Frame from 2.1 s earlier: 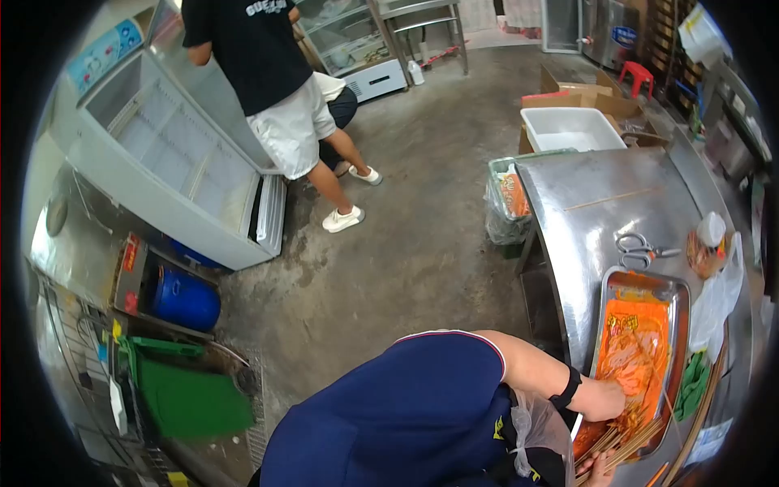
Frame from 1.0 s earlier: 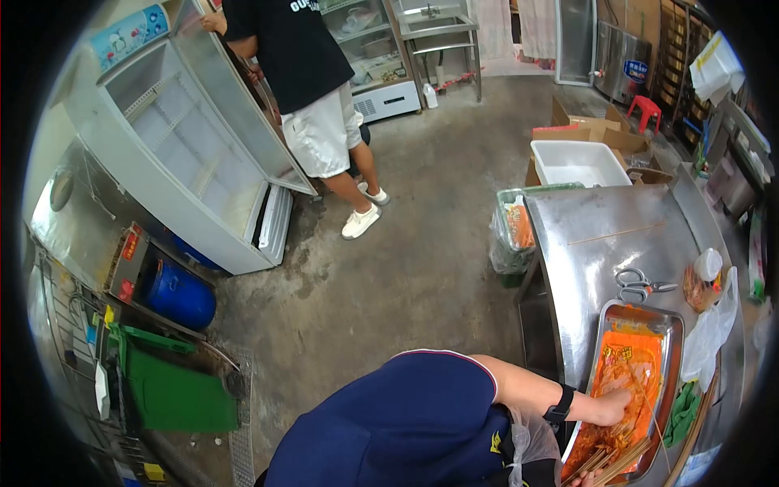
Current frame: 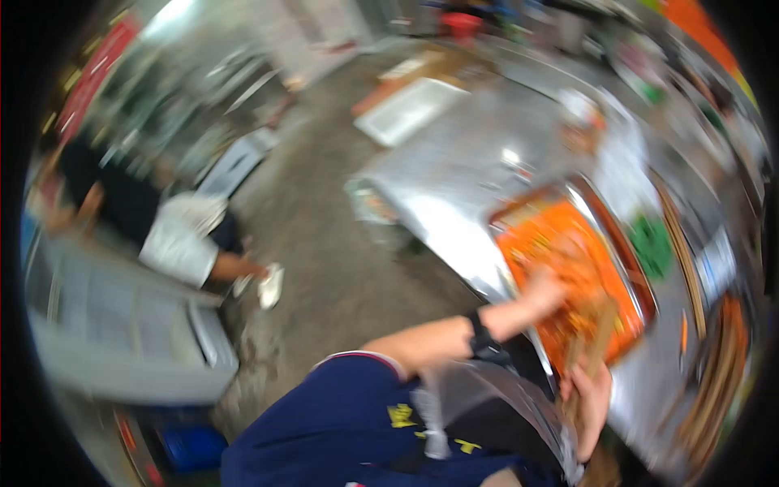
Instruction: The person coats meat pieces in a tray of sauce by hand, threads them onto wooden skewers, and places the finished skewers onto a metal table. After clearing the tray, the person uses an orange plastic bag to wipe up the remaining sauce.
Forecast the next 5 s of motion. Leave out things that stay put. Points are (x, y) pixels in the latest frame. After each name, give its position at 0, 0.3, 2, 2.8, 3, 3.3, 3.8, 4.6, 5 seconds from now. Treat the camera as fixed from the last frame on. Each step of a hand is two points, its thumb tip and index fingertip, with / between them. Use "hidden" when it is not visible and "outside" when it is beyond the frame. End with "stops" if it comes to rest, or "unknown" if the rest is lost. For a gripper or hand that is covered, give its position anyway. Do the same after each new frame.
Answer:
bundle of wooden skewers: (589, 353) (593, 350) (592, 350) (594, 353) (602, 350) (600, 346) (596, 346) (612, 359) (610, 360)
sauce-coated meat piece: hidden (571, 282) (578, 306) (580, 328) (587, 326) (588, 324) (586, 318) hidden hidden
left hand: (572, 289)/(576, 281) (574, 272)/(580, 280) (577, 299)/(580, 299) (581, 323)/(583, 326) (590, 320)/(590, 321) (588, 316)/(587, 316) (589, 316)/(585, 321) (544, 313)/(547, 305) (556, 300)/(554, 289)
right hand: (575, 367)/(580, 359) (576, 366)/(578, 361) (575, 366)/(576, 361) (577, 368)/(580, 364) (584, 366)/(588, 361) (587, 367)/(583, 360) (583, 360)/(578, 350) (603, 369)/(605, 366) unknown

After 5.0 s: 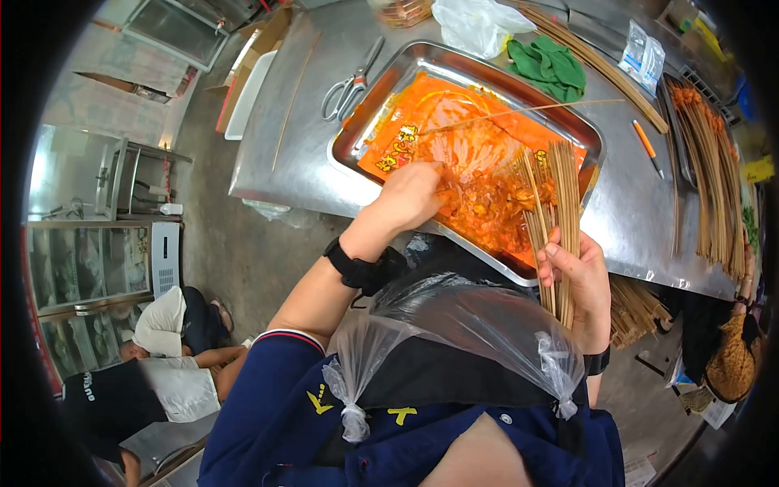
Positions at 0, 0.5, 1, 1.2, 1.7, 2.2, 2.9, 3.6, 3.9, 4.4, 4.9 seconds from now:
bundle of wooden skewers: (561, 225) (559, 228) (554, 227) (551, 228) (541, 227) (537, 227) stops
left hand: (455, 189)/(448, 178) (450, 202)/(454, 195) (471, 212)/(480, 203) (469, 210)/(475, 202) (473, 171)/(476, 160) (470, 162)/(479, 151) (468, 154)/(481, 150) (467, 157)/(480, 151) (468, 156)/(483, 149) (470, 154)/(482, 155) (472, 161)/(476, 150)

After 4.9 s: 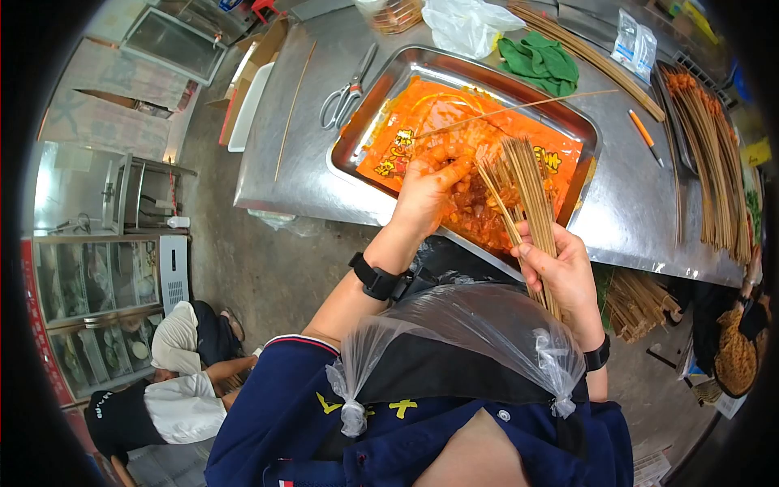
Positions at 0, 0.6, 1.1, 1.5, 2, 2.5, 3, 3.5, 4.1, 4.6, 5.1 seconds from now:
bundle of wooden skewers: (533, 217) (533, 218) (534, 218) (535, 218) (537, 219) (543, 231) (538, 231) (533, 229) (549, 222) (547, 225) (539, 221)
sauce-coated meat piece: (465, 159) (464, 158) (464, 159) (462, 160) (459, 164) (469, 163) (463, 167) (474, 191) (483, 179) (503, 189) (496, 189)
left hand: (465, 161)/(469, 149) (467, 163)/(471, 150) (466, 161)/(469, 147) (464, 164)/(468, 147) (462, 173)/(473, 158) (466, 177)/(482, 159) (467, 164)/(477, 155) (478, 183)/(486, 179) (480, 173)/(497, 175) (504, 191)/(511, 176) (503, 189)/(504, 180)

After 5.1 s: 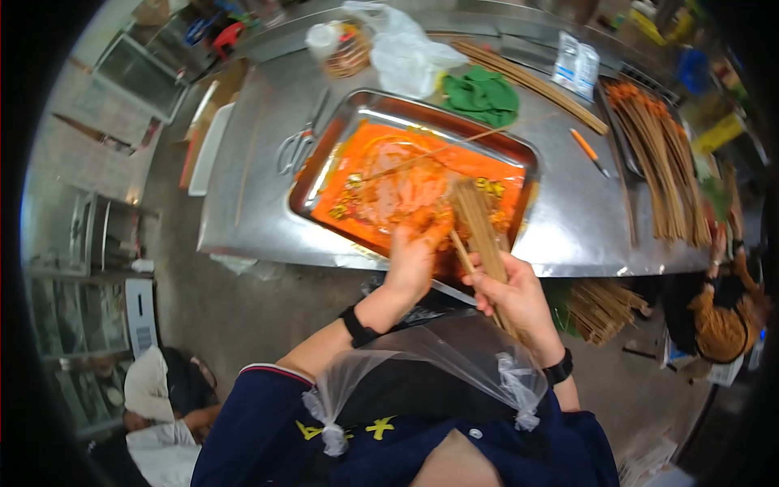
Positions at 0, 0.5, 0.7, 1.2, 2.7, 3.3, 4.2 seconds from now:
bundle of wooden skewers: (483, 247) (477, 246) (475, 242) (475, 244) (478, 247) (480, 245) (499, 246)
sauce-coated meat piece: (441, 223) (419, 203) (409, 198) (411, 195) (418, 204) (443, 224) (471, 224)
left hand: (447, 222)/(447, 213) (418, 200)/(426, 199) (404, 195)/(414, 197) (401, 191)/(412, 197) (416, 202)/(428, 201) (435, 220)/(449, 219) (387, 198)/(390, 189)
right hand: (477, 275)/(471, 260) (472, 279)/(465, 266) (470, 277)/(464, 264) (472, 274)/(465, 263) (474, 273)/(467, 262) (473, 270)/(468, 258) (494, 268)/(489, 254)

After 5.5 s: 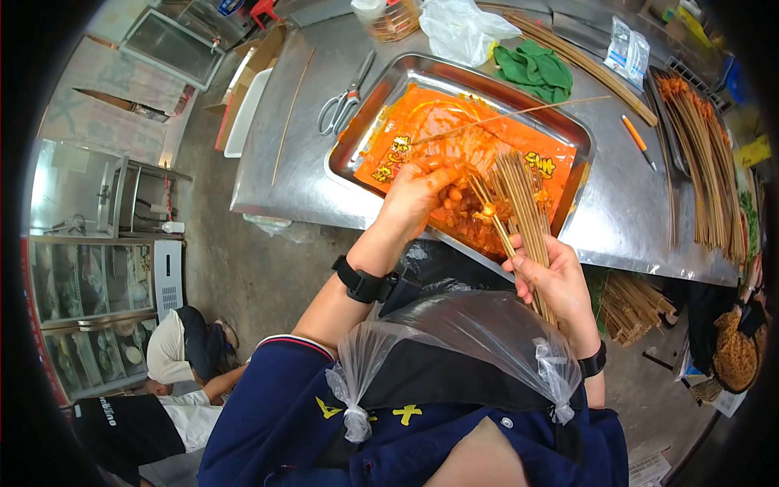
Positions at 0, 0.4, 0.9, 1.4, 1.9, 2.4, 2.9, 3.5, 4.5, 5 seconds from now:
bundle of wooden skewers: (526, 226) (527, 226) (529, 225) (532, 226) (530, 226) (527, 226) (537, 226) (539, 226) (555, 230) (557, 230)
sauce-coated meat piece: (461, 173) (464, 172) (477, 181) (495, 201) (498, 201) (499, 202) (513, 201) (513, 190) (524, 197) (523, 197)
left hand: (457, 171)/(465, 166) (462, 171)/(468, 163) (471, 180)/(477, 173) (487, 188)/(495, 192) (492, 194)/(500, 200) (490, 199)/(501, 199) (498, 189)/(502, 195) (511, 187)/(515, 183) (465, 174)/(469, 173) (492, 201)/(497, 197)
right hand: (519, 256)/(512, 243) (520, 255)/(513, 242) (522, 255)/(515, 243) (526, 254)/(521, 240) (523, 253)/(518, 239) (521, 251)/(516, 239) (530, 255)/(526, 245) (530, 249)/(521, 239) (547, 266)/(545, 257) (550, 269)/(546, 258)

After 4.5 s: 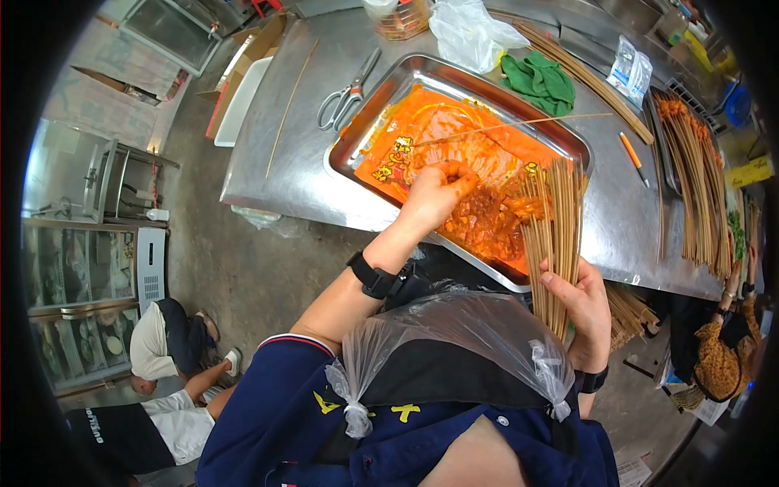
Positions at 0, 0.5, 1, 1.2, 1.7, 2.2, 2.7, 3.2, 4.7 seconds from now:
bundle of wooden skewers: (556, 241) (557, 241) (592, 244) (599, 245) (596, 256) (584, 254) (564, 249) (540, 237) (525, 231)
left hand: (470, 181)/(473, 179) (493, 209)/(498, 205) (477, 197)/(483, 192) (512, 216)/(522, 204) (495, 224)/(502, 213) (484, 250)/(487, 243) (444, 202)/(446, 196) (468, 193)/(475, 179) (480, 173)/(487, 172)
right hand: (547, 276)/(544, 266) (549, 278)/(545, 267) (606, 273)/(599, 262) (612, 278)/(605, 265) (608, 284)/(600, 272) (593, 281)/(586, 269) (568, 273)/(563, 264) (542, 269)/(537, 263) (519, 261)/(517, 255)

